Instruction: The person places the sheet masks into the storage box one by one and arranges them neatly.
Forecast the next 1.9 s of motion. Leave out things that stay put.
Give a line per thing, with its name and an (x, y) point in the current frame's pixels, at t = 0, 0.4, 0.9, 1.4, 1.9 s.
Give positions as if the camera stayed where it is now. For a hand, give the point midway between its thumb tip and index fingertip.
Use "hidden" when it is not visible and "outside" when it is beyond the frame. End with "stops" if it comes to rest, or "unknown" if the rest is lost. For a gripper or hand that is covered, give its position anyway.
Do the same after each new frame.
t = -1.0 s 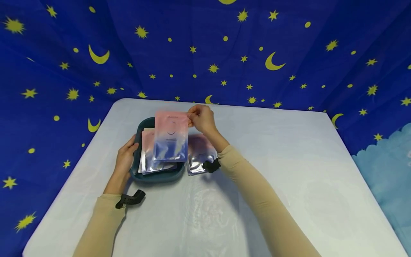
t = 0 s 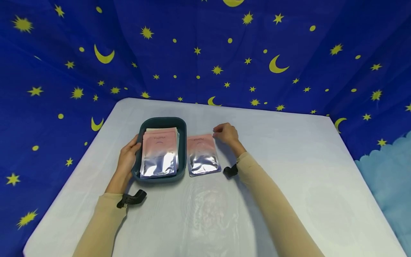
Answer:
pink and blue sheet mask packet: (203, 154) (203, 154) (205, 152) (214, 133) (187, 120)
right hand: (211, 131) (209, 136) (214, 132) (226, 115) (205, 99)

